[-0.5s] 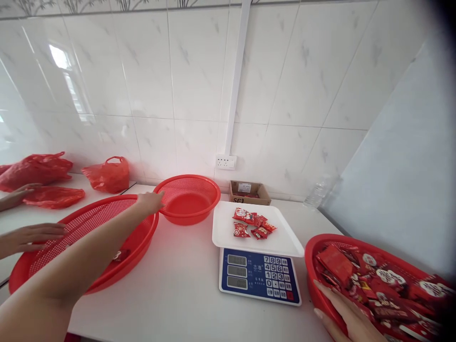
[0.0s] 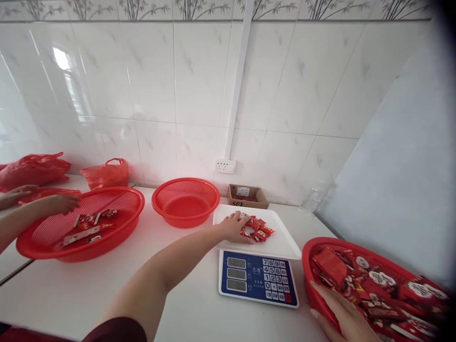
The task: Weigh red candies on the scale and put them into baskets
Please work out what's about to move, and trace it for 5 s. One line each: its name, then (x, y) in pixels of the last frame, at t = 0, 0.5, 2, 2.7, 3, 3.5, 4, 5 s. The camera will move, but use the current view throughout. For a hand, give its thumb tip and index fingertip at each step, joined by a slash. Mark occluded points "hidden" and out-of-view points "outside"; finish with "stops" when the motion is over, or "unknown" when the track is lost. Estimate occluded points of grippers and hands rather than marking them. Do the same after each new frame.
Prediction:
red and white wrapped candies: (245, 224) (240, 212) (195, 217) stops
bunch of small red candies: (261, 231) (261, 231) (222, 198) (180, 218) stops
bunch of dark red candy packets: hidden hidden hidden hidden (374, 286) (368, 282) (352, 238) (263, 216)
left hand: (256, 245)/(251, 217) (231, 215)/(238, 211) (185, 234)/(190, 226) (193, 232)/(191, 219) (223, 249)/(226, 236) (219, 251)/(223, 243) (219, 252)/(223, 245) (217, 253)/(223, 247)
right hand: (314, 306)/(311, 286) (290, 274)/(288, 259) (218, 189)/(218, 194) (331, 238)/(333, 227) (368, 293)/(366, 271) (361, 288)/(360, 282) (342, 236)/(345, 234) (260, 215)/(263, 214)

